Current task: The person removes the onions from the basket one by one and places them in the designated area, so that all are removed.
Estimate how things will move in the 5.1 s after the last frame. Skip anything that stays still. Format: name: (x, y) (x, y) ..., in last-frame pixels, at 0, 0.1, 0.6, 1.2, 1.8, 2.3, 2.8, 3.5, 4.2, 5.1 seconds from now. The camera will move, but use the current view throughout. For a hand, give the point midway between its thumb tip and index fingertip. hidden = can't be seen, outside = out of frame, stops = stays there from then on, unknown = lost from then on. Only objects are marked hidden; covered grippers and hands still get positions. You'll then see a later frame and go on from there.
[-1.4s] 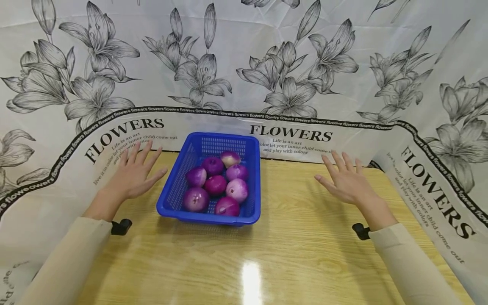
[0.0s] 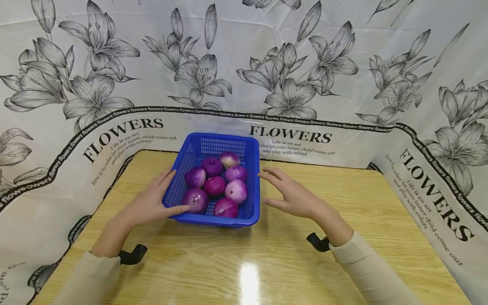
magenta onion: (226, 209) (226, 209) (226, 209) (224, 209) (221, 205) (232, 186) (260, 173) (275, 169) stops
right hand: (267, 186) (262, 189) (239, 201) (229, 210) (225, 205) (236, 185) (263, 173) (278, 168) (281, 163) (286, 163)

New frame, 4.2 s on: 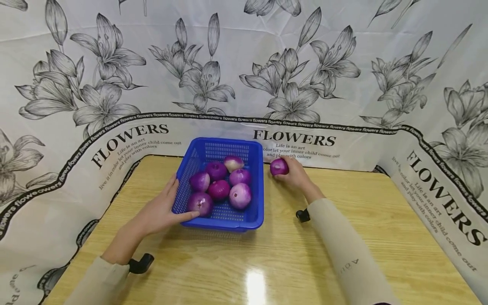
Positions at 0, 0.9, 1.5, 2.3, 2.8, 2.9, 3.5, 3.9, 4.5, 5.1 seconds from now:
pale lilac onion: (240, 196) (240, 196) (240, 196) (240, 196) (240, 196) (239, 196) (237, 201) (234, 198) (235, 184) (259, 175)
right hand: (284, 167) (290, 166) (294, 171) (252, 186) (244, 194) (243, 195) (243, 199) (239, 197) (239, 184) (263, 175)

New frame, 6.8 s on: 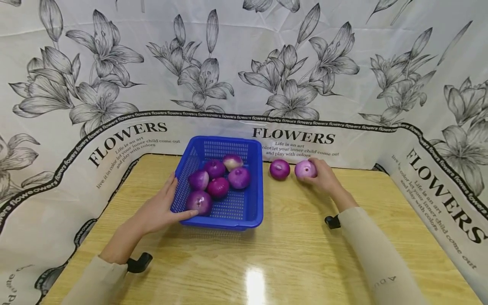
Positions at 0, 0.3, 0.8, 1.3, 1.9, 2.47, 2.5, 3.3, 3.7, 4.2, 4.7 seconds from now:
right hand: (312, 168) (311, 168) (313, 168) (318, 170) (287, 182) (244, 195) (242, 196) (213, 202) (205, 205) (198, 205) (198, 204)

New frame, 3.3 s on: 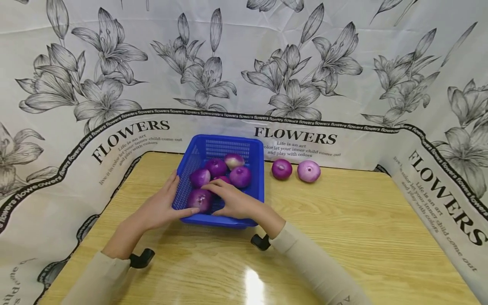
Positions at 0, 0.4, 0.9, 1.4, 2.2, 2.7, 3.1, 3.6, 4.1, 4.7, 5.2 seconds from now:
large mauve onion: (200, 200) (196, 202) (194, 205) (194, 203) (214, 189) (242, 184) (267, 183) (280, 185) (282, 189) stops
right hand: (215, 201) (206, 203) (199, 203) (199, 201) (222, 189) (249, 185) (274, 184) (287, 185) (289, 187) (288, 185) (293, 185)

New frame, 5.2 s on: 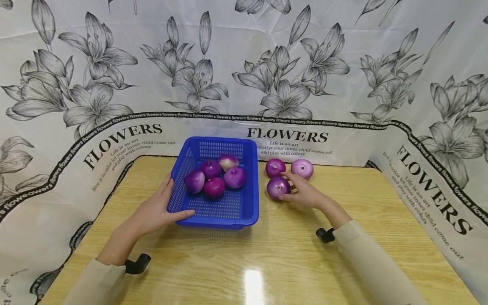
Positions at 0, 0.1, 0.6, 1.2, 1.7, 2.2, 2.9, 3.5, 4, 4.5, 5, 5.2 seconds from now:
deep magenta onion: (214, 188) (214, 188) (214, 188) (214, 188) (214, 188) (214, 187) (214, 198) (219, 194) (247, 182) (277, 187) (299, 187) (303, 188)
right hand: (287, 183) (288, 184) (274, 177) (239, 184) (221, 188) (216, 186) (217, 198) (223, 194) (252, 185) (282, 189) (301, 186) (306, 186)

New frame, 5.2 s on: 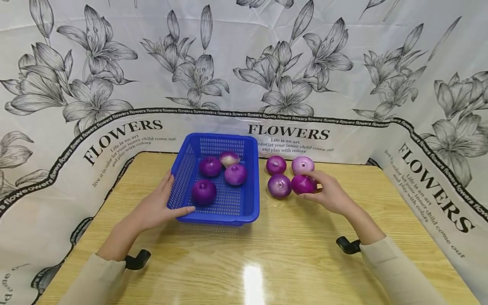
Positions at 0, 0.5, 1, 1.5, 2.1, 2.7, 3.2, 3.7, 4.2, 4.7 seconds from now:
right hand: (307, 184) (309, 187) (310, 184) (310, 181) (273, 181) (233, 188) (216, 190) (210, 195) (208, 194) (206, 197)

